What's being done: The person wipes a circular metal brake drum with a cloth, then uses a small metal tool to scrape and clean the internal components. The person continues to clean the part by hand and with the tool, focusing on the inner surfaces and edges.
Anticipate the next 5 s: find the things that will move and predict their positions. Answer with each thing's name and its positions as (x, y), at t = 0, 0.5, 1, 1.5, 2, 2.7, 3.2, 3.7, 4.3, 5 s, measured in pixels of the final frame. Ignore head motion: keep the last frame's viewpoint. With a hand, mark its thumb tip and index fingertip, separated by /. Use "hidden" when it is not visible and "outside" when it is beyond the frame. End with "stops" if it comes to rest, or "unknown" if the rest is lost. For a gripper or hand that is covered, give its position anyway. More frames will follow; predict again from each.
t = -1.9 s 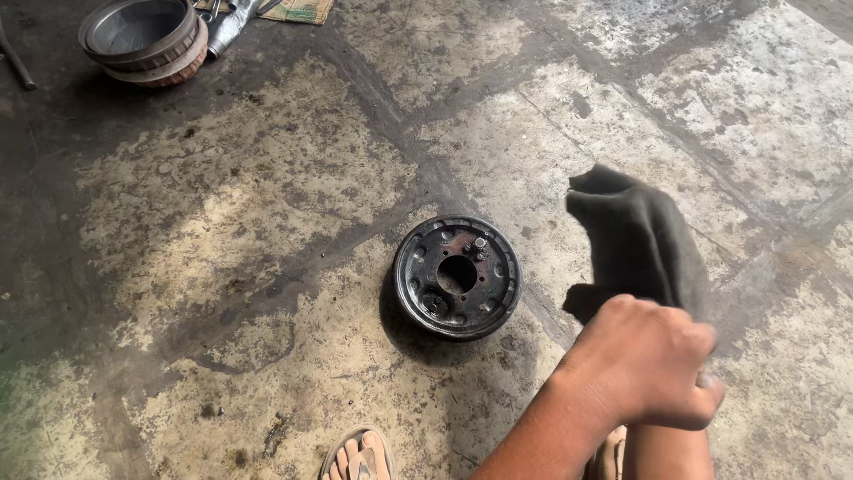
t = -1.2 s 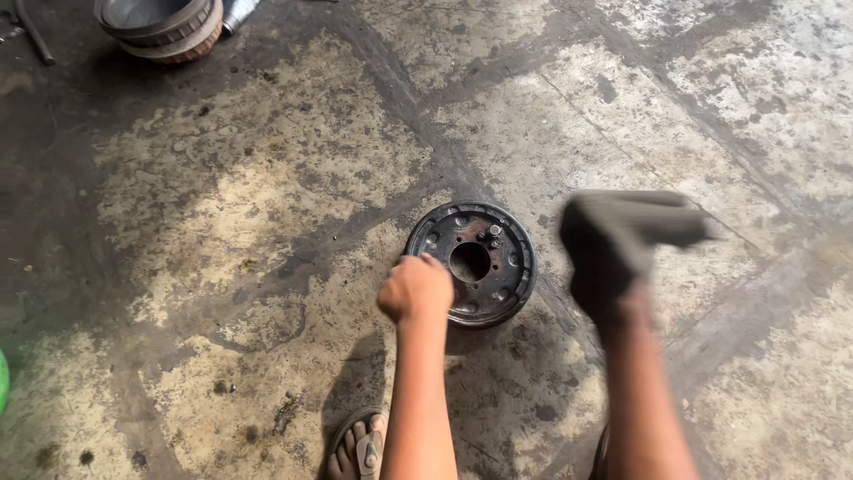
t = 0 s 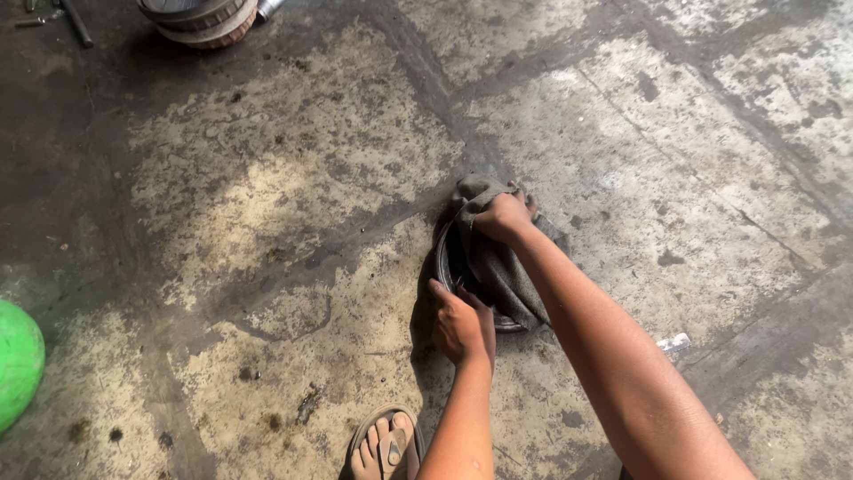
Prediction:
dark grey cloth: (496, 247) (513, 240) (532, 247) (566, 233) (571, 229) (616, 262) (598, 252) (575, 322) (570, 349) (524, 324)
left hand: (454, 293)/(426, 282) (462, 287)/(432, 279) (460, 283)/(432, 275) (462, 281)/(433, 272) (459, 284)/(429, 276) (462, 288)/(432, 279) (461, 287)/(433, 281) (458, 287)/(430, 288) (468, 309)/(475, 312) (467, 325)/(482, 330)
right hand: (463, 216)/(484, 211) (504, 208)/(503, 202) (527, 206)/(526, 205) (654, 201)/(646, 191) (634, 174)/(628, 171) (556, 229)/(560, 219) (569, 271)/(567, 261) (557, 351)/(551, 330) (524, 376)/(521, 349) (488, 355)/(480, 340)

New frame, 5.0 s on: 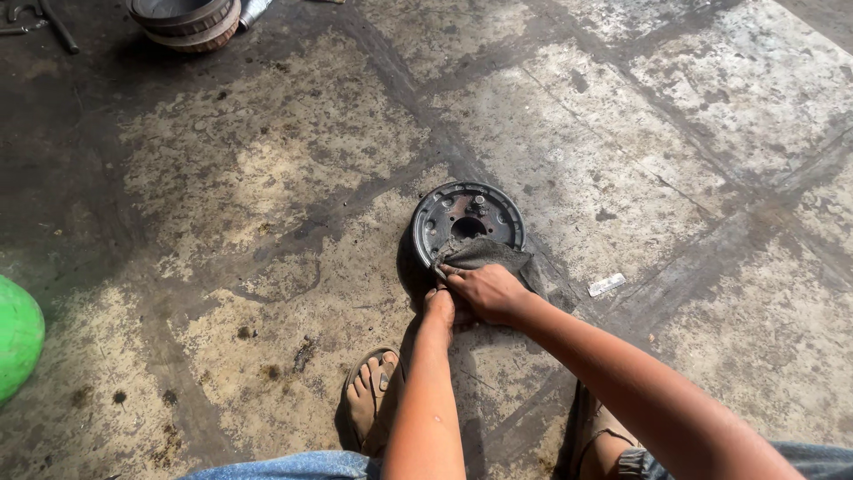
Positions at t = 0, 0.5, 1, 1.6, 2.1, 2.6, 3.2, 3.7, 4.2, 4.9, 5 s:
dark grey cloth: (486, 260) (480, 238) (532, 270) (579, 175) (567, 192) (511, 191) (603, 252) (575, 243) (534, 217) (524, 225) (523, 220)
left hand: (441, 281)/(454, 288) (445, 290)/(451, 293) (496, 239)/(489, 245) (608, 192)/(594, 164) (556, 173)/(544, 155) (584, 187)/(599, 181) (592, 242)/(585, 239) (429, 225)/(412, 228) (441, 223)/(417, 214) stops
right hand: (459, 287)/(452, 279) (430, 247)/(424, 234) (542, 218)/(553, 197) (637, 185)/(688, 124) (550, 198)/(559, 201) (538, 192)/(519, 201) (609, 202)/(591, 207) (562, 209)/(557, 216) (516, 192)/(516, 200) (504, 203)/(505, 203) (503, 200)/(505, 200)

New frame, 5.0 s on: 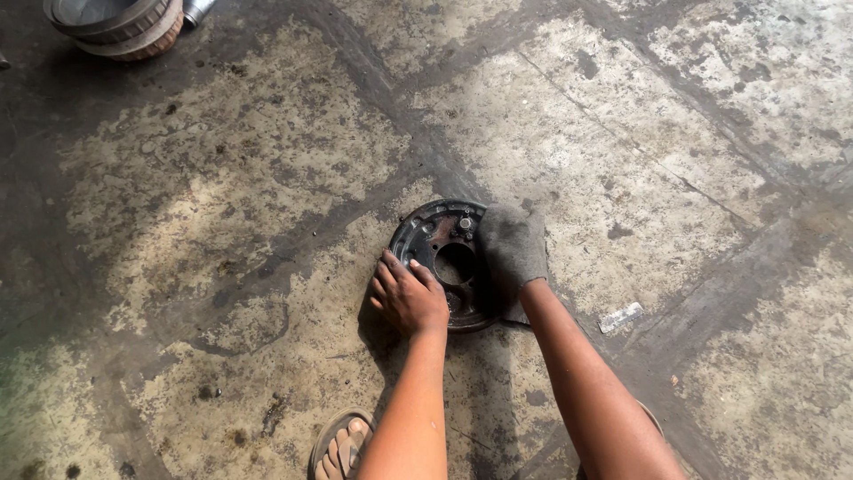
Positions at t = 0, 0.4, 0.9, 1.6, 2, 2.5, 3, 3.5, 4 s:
dark grey cloth: (512, 253) (510, 279) (479, 267) (482, 271) (481, 276) (475, 277) (482, 291) (462, 299) (472, 307)
left hand: (412, 260)/(382, 250) (404, 265)/(378, 248) (405, 268)/(384, 246) (413, 273)/(387, 249) (415, 276)/(383, 250) (419, 280)/(381, 251) (412, 277)/(382, 252) stops
right hand: (488, 231)/(490, 229) (477, 275)/(508, 224) (454, 279)/(461, 247) (448, 283)/(465, 239) (453, 270)/(461, 246) (454, 284)/(459, 261) (454, 322)/(450, 289) (416, 313)/(419, 269) (434, 329)/(429, 297)

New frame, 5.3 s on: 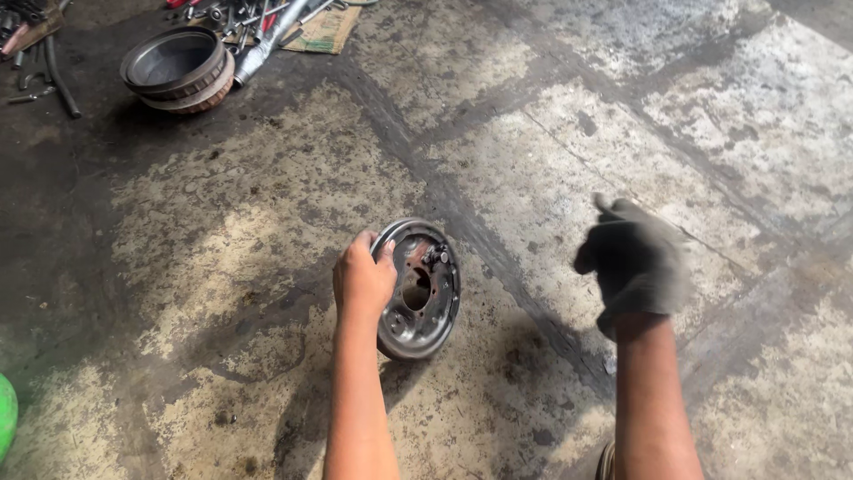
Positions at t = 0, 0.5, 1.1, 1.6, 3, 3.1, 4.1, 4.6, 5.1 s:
round black metal brake plate: (414, 289) (447, 277) (450, 306) (494, 322) (455, 320) (457, 337) (457, 337) (456, 311) (461, 289)
dark grey cloth: (633, 264) (557, 297) (450, 317) (490, 330) (622, 311) (584, 306) (209, 285) stops
small flat scraping strip: (610, 361) (610, 361) (610, 361) (610, 361) (610, 361) (610, 361) (610, 361) (596, 347) (513, 281)
left hand: (391, 242)/(380, 243) (455, 239)/(441, 231) (429, 246)/(430, 250) (442, 288)/(434, 291) (477, 348)/(433, 284) (487, 328)/(438, 265) (393, 338)/(387, 264) (481, 302)/(425, 268) (477, 292)/(442, 242)
right hand: (608, 216)/(612, 220) (544, 253)/(538, 257) (411, 325)/(420, 300) (438, 357)/(443, 336) (493, 285)/(489, 259) (490, 294)/(482, 266) (627, 377)/(614, 338) (605, 352)/(608, 342) (523, 291)/(516, 280)

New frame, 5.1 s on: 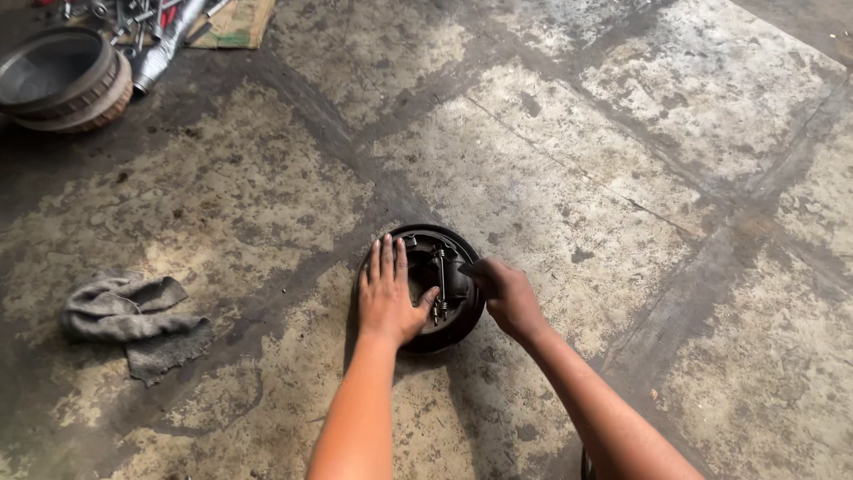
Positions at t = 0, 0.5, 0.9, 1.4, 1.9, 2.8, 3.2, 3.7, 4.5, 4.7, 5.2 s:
round black metal brake plate: (420, 287) (415, 284) (415, 283) (415, 283) (417, 278) (419, 275) (422, 287) (432, 355) (421, 366) (415, 363) (406, 353)
small flat scraping strip: (471, 271) (466, 270) (464, 270) (454, 289) (505, 251) (463, 273) (468, 279) (472, 337) (491, 354) (480, 349) (480, 330)
left hand: (436, 286)/(395, 239) (423, 282)/(404, 235) (423, 280)/(404, 231) (425, 281)/(404, 230) (428, 281)/(422, 227) (440, 262)/(418, 217) (447, 273)/(406, 227) (452, 340)/(424, 282) (441, 383)/(418, 334) (441, 378)/(418, 332) (442, 372)/(417, 331)
right hand: (482, 279)/(473, 269) (465, 272)/(468, 268) (467, 270)/(466, 270) (457, 291)/(458, 287) (510, 257)/(506, 260) (464, 277)/(476, 284) (464, 282)/(476, 288) (467, 335)/(480, 337) (485, 348)/(491, 345) (474, 339)/(485, 344) (470, 326)/(467, 325)

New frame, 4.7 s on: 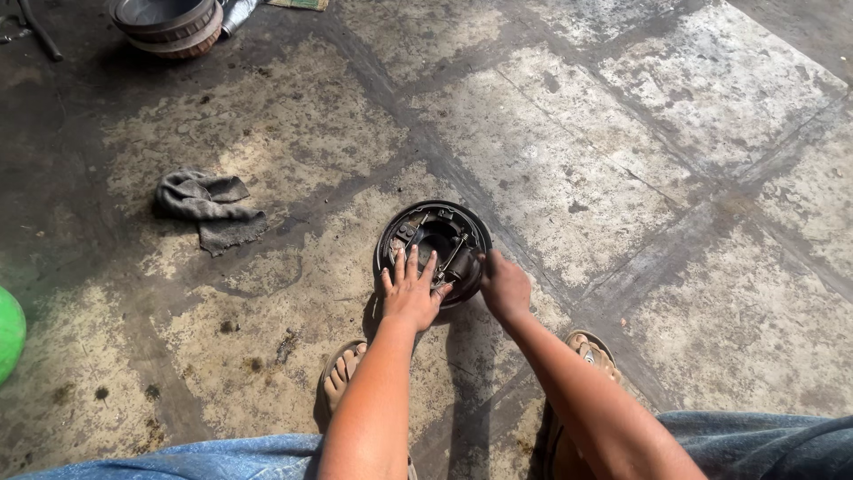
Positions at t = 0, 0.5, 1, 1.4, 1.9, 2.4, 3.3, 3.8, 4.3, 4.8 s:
small flat scraping strip: (482, 257) (486, 236) (490, 226) (475, 242) (475, 235) (500, 232) (485, 228) (507, 195) (498, 200) (475, 214)
right hand: (479, 262)/(488, 269) (477, 246)/(475, 247) (478, 237)/(483, 245) (470, 248)/(478, 251) (480, 242)/(483, 245) (491, 251)/(485, 248) (475, 236)/(483, 243) (491, 209)/(496, 222) (484, 208)/(489, 220) (475, 216)/(483, 228)

